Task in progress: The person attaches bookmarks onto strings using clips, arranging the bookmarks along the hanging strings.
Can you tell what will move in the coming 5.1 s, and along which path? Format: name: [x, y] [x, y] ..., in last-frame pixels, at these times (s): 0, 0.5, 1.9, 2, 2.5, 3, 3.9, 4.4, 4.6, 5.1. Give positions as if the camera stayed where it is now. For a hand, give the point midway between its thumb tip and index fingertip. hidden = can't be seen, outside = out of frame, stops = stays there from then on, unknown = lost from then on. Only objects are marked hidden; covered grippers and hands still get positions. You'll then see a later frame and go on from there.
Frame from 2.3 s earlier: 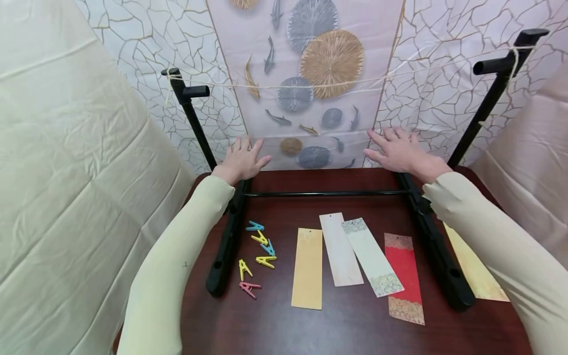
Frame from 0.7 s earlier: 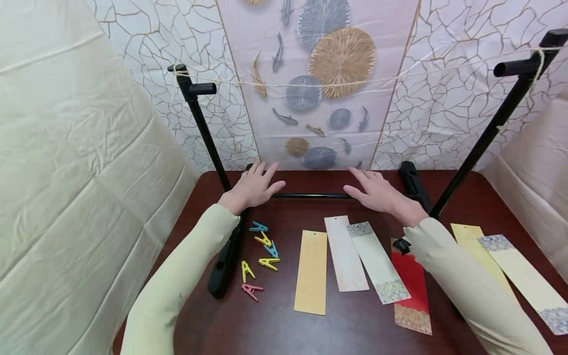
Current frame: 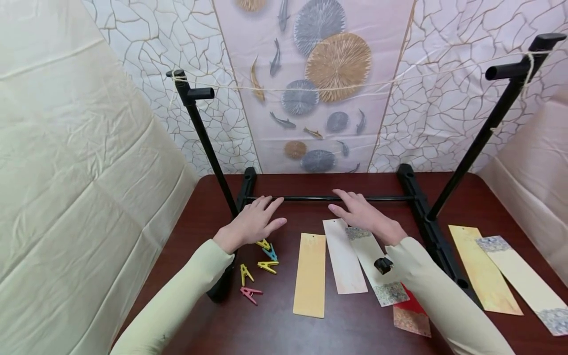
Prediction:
golden yellow bookmark: [311, 275] [311, 275] [311, 275] [311, 275] [310, 275] [309, 277] [311, 276] [309, 269] [310, 264] [314, 251]
red clip: [250, 294] [250, 294] [250, 294] [250, 294] hidden hidden hidden [276, 226] [276, 219] [280, 197]
left hand: [290, 209] [295, 230] [276, 280] [272, 285] [264, 286] [271, 275] [276, 256] [286, 229] [286, 220] [290, 199]
right hand: [337, 198] [325, 217] [317, 243] [317, 244] [319, 244] [318, 244] [318, 239] [317, 231] [316, 226] [310, 215]

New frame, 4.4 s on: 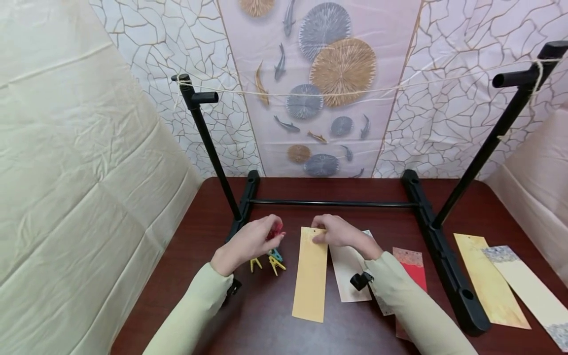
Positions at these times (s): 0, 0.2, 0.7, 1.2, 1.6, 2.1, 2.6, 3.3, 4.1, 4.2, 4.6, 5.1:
golden yellow bookmark: [311, 274] [311, 269] [315, 256] [311, 250] [308, 236] [302, 216] [297, 207] [297, 182] [273, 162] [266, 158] [252, 151] [242, 146]
red clip: [278, 231] [277, 223] [282, 202] [285, 179] [283, 162] [278, 137] [275, 121] [256, 84] [238, 62] [237, 64] [231, 72] [221, 76]
left hand: [288, 233] [288, 224] [292, 203] [295, 180] [293, 164] [288, 140] [286, 122] [264, 81] [247, 58] [245, 58] [239, 67] [230, 71]
right hand: [319, 236] [318, 231] [312, 220] [307, 213] [304, 203] [300, 185] [298, 179] [295, 157] [279, 138] [274, 134] [262, 125] [252, 117]

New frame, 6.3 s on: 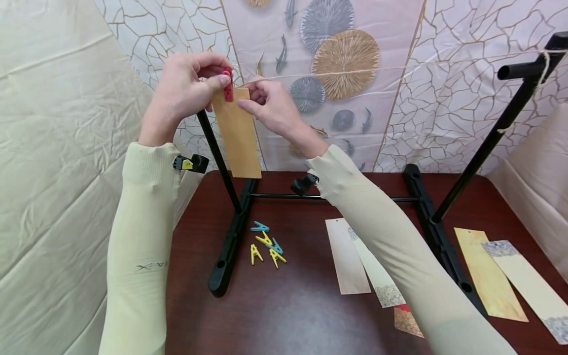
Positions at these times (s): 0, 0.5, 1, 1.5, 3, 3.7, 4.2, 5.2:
left hand: [236, 79] [237, 75] [235, 75] [215, 70] [242, 160] [270, 188] [282, 210] [288, 257]
right hand: [246, 98] [248, 99] [257, 113] [283, 136] [321, 186] [333, 204] [339, 215] [345, 220]

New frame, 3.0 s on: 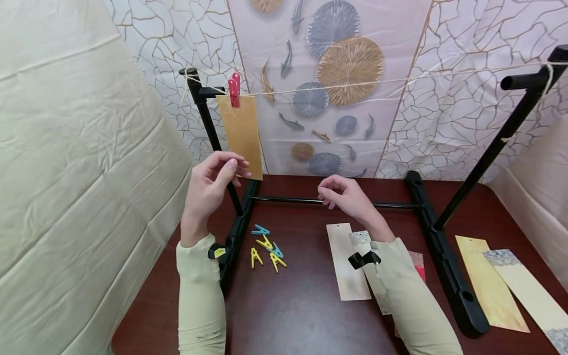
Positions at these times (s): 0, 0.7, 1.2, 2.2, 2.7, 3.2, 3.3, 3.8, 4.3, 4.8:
pale pink bookmark: [346, 261] [346, 261] [346, 261] [346, 261] [347, 261] [342, 263] [341, 263] [341, 261] [337, 260] [334, 245]
yellow clip: [276, 261] [276, 261] [276, 261] [276, 261] [282, 262] [285, 259] [286, 258] [294, 241] [299, 224] [296, 216]
left hand: [246, 162] [273, 191] [284, 213] [289, 260] [289, 264] [290, 263] [291, 262] [300, 246] [306, 227] [304, 216]
right hand: [324, 190] [334, 208] [341, 219] [346, 225] [347, 227] [349, 228] [350, 228] [352, 226] [348, 220] [351, 207]

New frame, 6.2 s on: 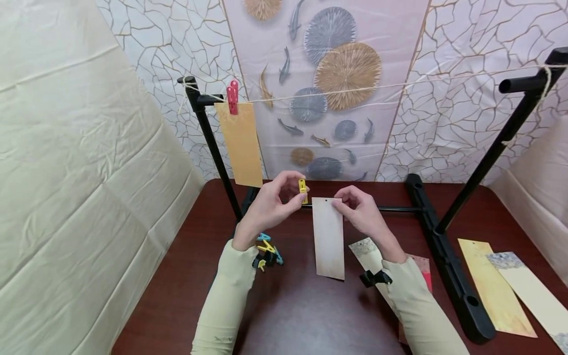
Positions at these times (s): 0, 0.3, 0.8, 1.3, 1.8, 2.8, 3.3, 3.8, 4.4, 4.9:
pale pink bookmark: [328, 238] [327, 230] [327, 214] [320, 198] [311, 183] [286, 162] [278, 154] [275, 153] [277, 149] [275, 146]
yellow clip: [303, 190] [300, 176] [297, 148] [286, 119] [276, 90] [271, 76] [268, 83] [269, 82] [270, 83] [271, 87]
left hand: [310, 189] [308, 174] [305, 144] [296, 116] [286, 84] [279, 67] [276, 74] [278, 73] [277, 76] [278, 81]
right hand: [339, 200] [335, 192] [334, 178] [330, 160] [320, 143] [298, 119] [293, 111] [295, 108] [291, 107] [290, 103]

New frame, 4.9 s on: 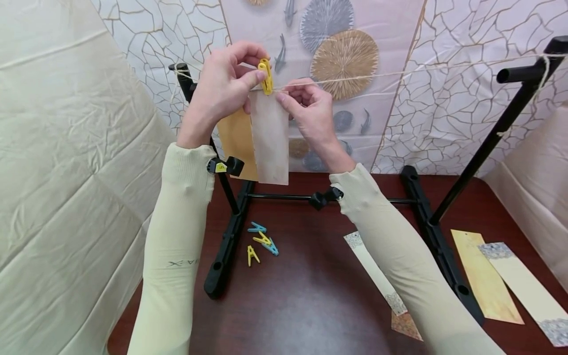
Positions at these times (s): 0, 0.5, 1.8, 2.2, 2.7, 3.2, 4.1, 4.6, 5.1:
yellow clip: [265, 76] [268, 84] [269, 91] stops
left hand: [273, 69] [277, 79] [278, 85] [268, 92] [266, 116] [269, 152] [274, 193] [276, 211] [278, 228]
right hand: [286, 94] [286, 92] [293, 109] [307, 128] [331, 149] [350, 172] [362, 206] [369, 220] [366, 238]

